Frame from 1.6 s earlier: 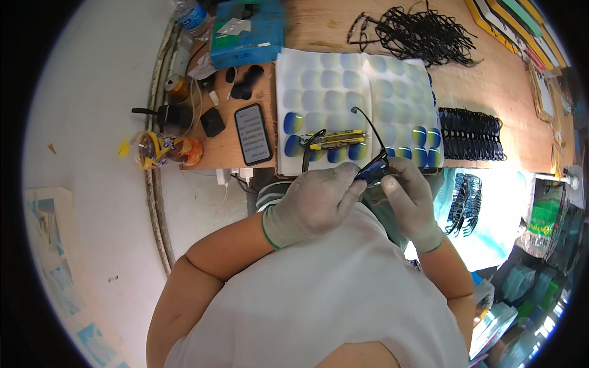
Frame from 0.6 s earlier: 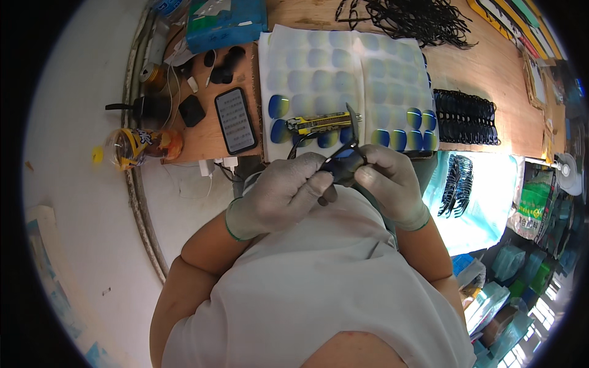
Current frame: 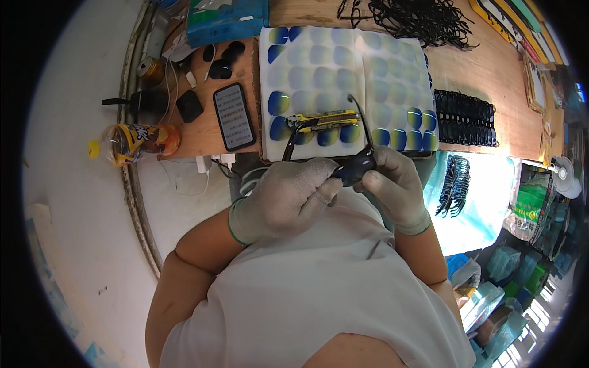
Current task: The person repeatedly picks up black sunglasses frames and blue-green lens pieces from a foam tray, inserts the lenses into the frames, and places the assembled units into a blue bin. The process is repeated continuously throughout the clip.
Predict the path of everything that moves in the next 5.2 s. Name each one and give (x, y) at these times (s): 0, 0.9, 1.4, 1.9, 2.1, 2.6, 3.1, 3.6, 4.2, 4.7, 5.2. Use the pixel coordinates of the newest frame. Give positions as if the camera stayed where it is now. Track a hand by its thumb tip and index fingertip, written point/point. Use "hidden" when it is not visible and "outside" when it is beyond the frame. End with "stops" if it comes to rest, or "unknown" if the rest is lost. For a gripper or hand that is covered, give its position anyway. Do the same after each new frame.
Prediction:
black sunglasses frame: (333, 173) (337, 172) (335, 170) (348, 166) (353, 167) (371, 175) (399, 199) (465, 171) (455, 175) (359, 165) (352, 169)
blue-green lens: (354, 169) (357, 168) (353, 170) (369, 165) (375, 164) (397, 168) (416, 201) (454, 179) (440, 191) (356, 191) hidden
blue-green lens: (414, 118) (414, 118) (414, 118) (414, 118) (414, 118) (414, 118) (414, 118) (414, 118) (415, 112) (348, 160) (357, 176)
left hand: (338, 181)/(331, 188) (343, 184)/(344, 184) (337, 180)/(338, 191) (352, 177)/(342, 189) (358, 180)/(349, 184) (375, 190)/(371, 175) (400, 199)/(400, 191) (412, 124)/(404, 106) (415, 122)/(404, 115) (333, 166)/(331, 153) (341, 185)/(352, 180)
right hand: (365, 172)/(359, 177) (371, 176)/(364, 178) (368, 180)/(358, 182) (379, 175)/(374, 180) (378, 180)/(375, 176) (388, 183)/(386, 179) (409, 212)/(419, 193) (447, 187)/(469, 152) (437, 193)/(453, 164) (357, 185)/(349, 170) (363, 192)/(350, 191)

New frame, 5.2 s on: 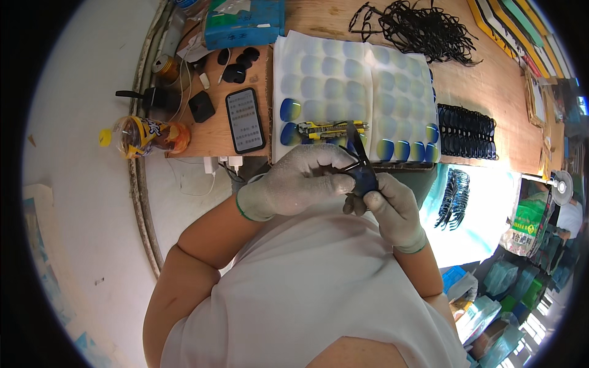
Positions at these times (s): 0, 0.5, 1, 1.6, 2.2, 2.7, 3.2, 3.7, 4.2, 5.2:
black sunglasses frame: (360, 175) (360, 175) (386, 167) (437, 155) (493, 139) stops
black sunglasses frame: (363, 22) (363, 22) (363, 22) (363, 22) (334, 19) outside (333, 147) (363, 161) (351, 173) (342, 172)
blue-green lens: (364, 180) (365, 175) (395, 170) (445, 156) hidden hidden hidden hidden hidden hidden
blue-green lens: (290, 109) (290, 109) (290, 109) (290, 109) (290, 109) (290, 109) (327, 130) (378, 162) (369, 174) (362, 171)
left hand: (350, 187)/(360, 184) (356, 186)/(369, 182) (386, 181)/(384, 177) (429, 148)/(438, 131) (328, 14)/(324, 4) (353, 4)/outside (327, 166)/(327, 151) (359, 174)/(363, 166) (360, 193)/(369, 185) (352, 194)/(348, 191)
right hand: (369, 196)/(356, 195) (373, 187)/(361, 192) (394, 184)/(388, 186) (456, 160)/(458, 155) (497, 136)/(496, 136) (357, 116)/(357, 108) (298, 128)/(300, 120) (387, 171)/(395, 155) (391, 178)/(388, 185) (369, 188)/(368, 192)

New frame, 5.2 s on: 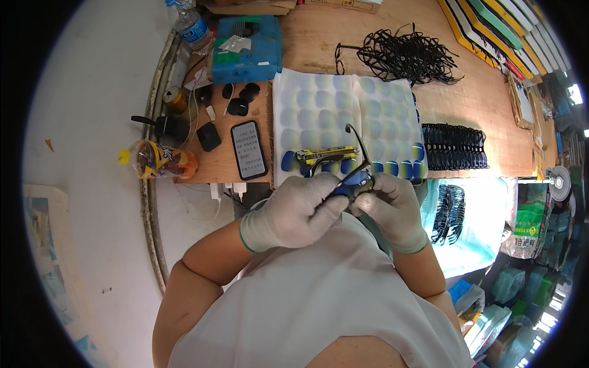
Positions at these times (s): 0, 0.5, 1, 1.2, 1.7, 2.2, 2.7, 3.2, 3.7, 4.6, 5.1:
black sunglasses frame: (336, 190) (354, 184) (426, 212) (453, 199) (473, 198) (414, 200) (387, 194) (386, 195) (391, 200) (406, 179) (494, 143)
black sunglasses frame: (339, 60) (339, 60) (339, 60) (339, 60) (339, 60) (339, 60) (339, 60) (339, 60) (339, 60) (339, 60) (318, 47)
blue-green lens: (352, 187) (370, 182) (410, 224) (434, 217) (435, 212) (391, 223) hidden hidden hidden hidden hidden
blue-green lens: (418, 152) (418, 152) (418, 152) (419, 149) (412, 155) (396, 194) (387, 199) (391, 200) (396, 206) (382, 186) hidden
left hand: (344, 204)/(341, 203) (361, 203)/(360, 178) (401, 229)/(401, 216) (424, 161)/(414, 150) (415, 161)/(410, 153) (389, 195)/(388, 186) (379, 201)/(386, 203) (384, 206)/(388, 205) (381, 213)/(385, 210) (373, 190)/(377, 176) (312, 54)/(310, 50)
right hand: (359, 200)/(359, 204) (370, 197)/(370, 199) (409, 234)/(420, 213) (440, 225)/(446, 228) (437, 217)/(446, 187) (398, 213)/(385, 202) (391, 211)/(374, 209) (396, 208)/(380, 209) (396, 218)/(391, 218) (391, 197)/(392, 198) (489, 144)/(489, 150)

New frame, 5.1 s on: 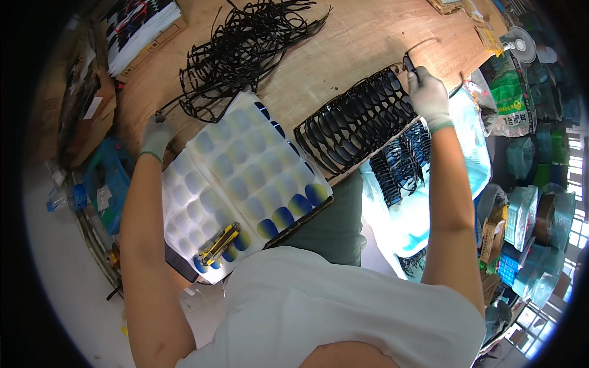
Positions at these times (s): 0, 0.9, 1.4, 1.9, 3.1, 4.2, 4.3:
black sunglasses frame: (161, 116) (152, 286) (151, 316) (221, 303) (221, 308) (239, 314) (240, 313)
yellow utility knife: (219, 244) (215, 250) (193, 226) stops
blue-green lens: (241, 240) (241, 240) (241, 240) (244, 234) (226, 306) (239, 316) (240, 315)
left hand: (162, 127)/(160, 122) (156, 285)/(141, 275) (153, 315)/(144, 306) (223, 314)/(223, 306) (227, 315)/(234, 313) (243, 325)/(229, 320) (243, 323)/(229, 318)
right hand: (407, 75)/(411, 81) (231, 244)/(225, 240) (211, 226)/(202, 218) (255, 235)/(252, 221) (241, 304)/(246, 306) (253, 313)/(254, 310) (254, 313)/(254, 308)

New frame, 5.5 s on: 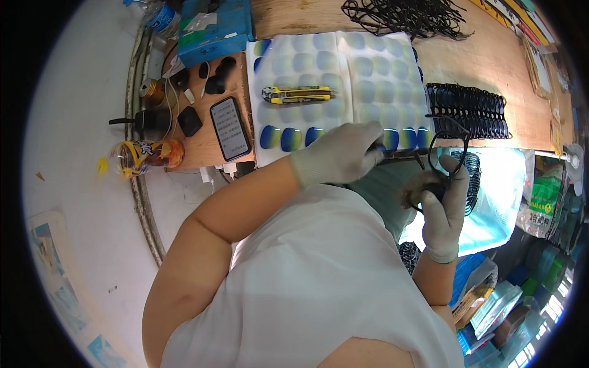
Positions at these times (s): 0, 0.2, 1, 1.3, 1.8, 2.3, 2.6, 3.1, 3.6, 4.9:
black sunglasses frame: (439, 177) (387, 164) (365, 182) (372, 184) (366, 175) (376, 164) (475, 113) (496, 117) (503, 117) (503, 117)
black sunglasses frame: hidden hidden hidden hidden hidden hidden (352, 1) outside (259, 83) (308, 181)
blue-green lens: (428, 195) (385, 186) hidden hidden hidden hidden hidden hidden hidden hidden
blue-green lens: (375, 147) (374, 167) (370, 187) (374, 190) (372, 179) (388, 169) hidden hidden hidden hidden
blue-green lens: (315, 138) (315, 138) (315, 138) (315, 138) (315, 138) (315, 138) (315, 138) (315, 138) (315, 138) (335, 172)
left hand: (376, 159)/(369, 146) (369, 176)/(364, 159) (354, 193)/(363, 192) (359, 192)/(358, 193) (355, 193)/(358, 179) (369, 155)/(371, 132) (348, 7)/(332, 7) outside (262, 91)/(265, 75) (319, 195)/(321, 193)
right hand: (424, 198)/(433, 156) (384, 189)/(386, 160) (372, 203)/(356, 194) (374, 204)/(365, 200) (366, 193)/(364, 190) (393, 178)/(397, 170) (476, 118)/(481, 118) (497, 107)/(494, 111) (417, 106)/(420, 97) (346, 181)/(350, 162)

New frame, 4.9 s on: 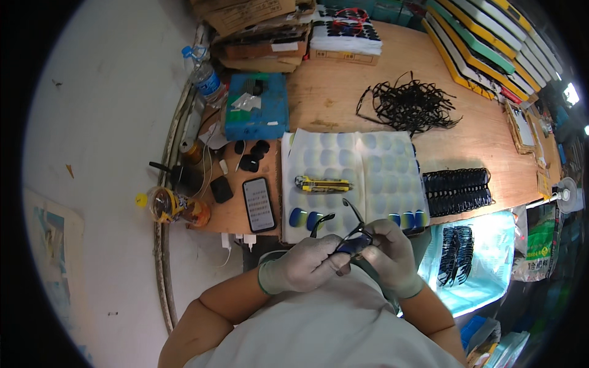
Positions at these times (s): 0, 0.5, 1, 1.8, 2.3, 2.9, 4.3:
black sunglasses frame: (337, 250) (332, 250) (338, 258) (363, 255) (394, 253) (437, 247) (362, 252)
blue-green lens: (353, 246) (351, 248) (357, 254) (378, 252) (399, 254) (438, 263) hidden
blue-green lens: (394, 221) (394, 221) (394, 221) (394, 221) (394, 221) (394, 222) (365, 254)
left hand: (346, 259)/(346, 259) (336, 260)/(343, 256) (342, 265)/(338, 264) (366, 269)/(368, 246) (392, 266)/(398, 246) (390, 229)/(389, 214) (355, 258)/(361, 249)
right hand: (365, 249)/(368, 236) (359, 253)/(351, 257) (357, 261)/(360, 267) (376, 263)/(389, 261) (400, 263)/(403, 258) (442, 266)/(439, 249) (370, 266)/(358, 267)

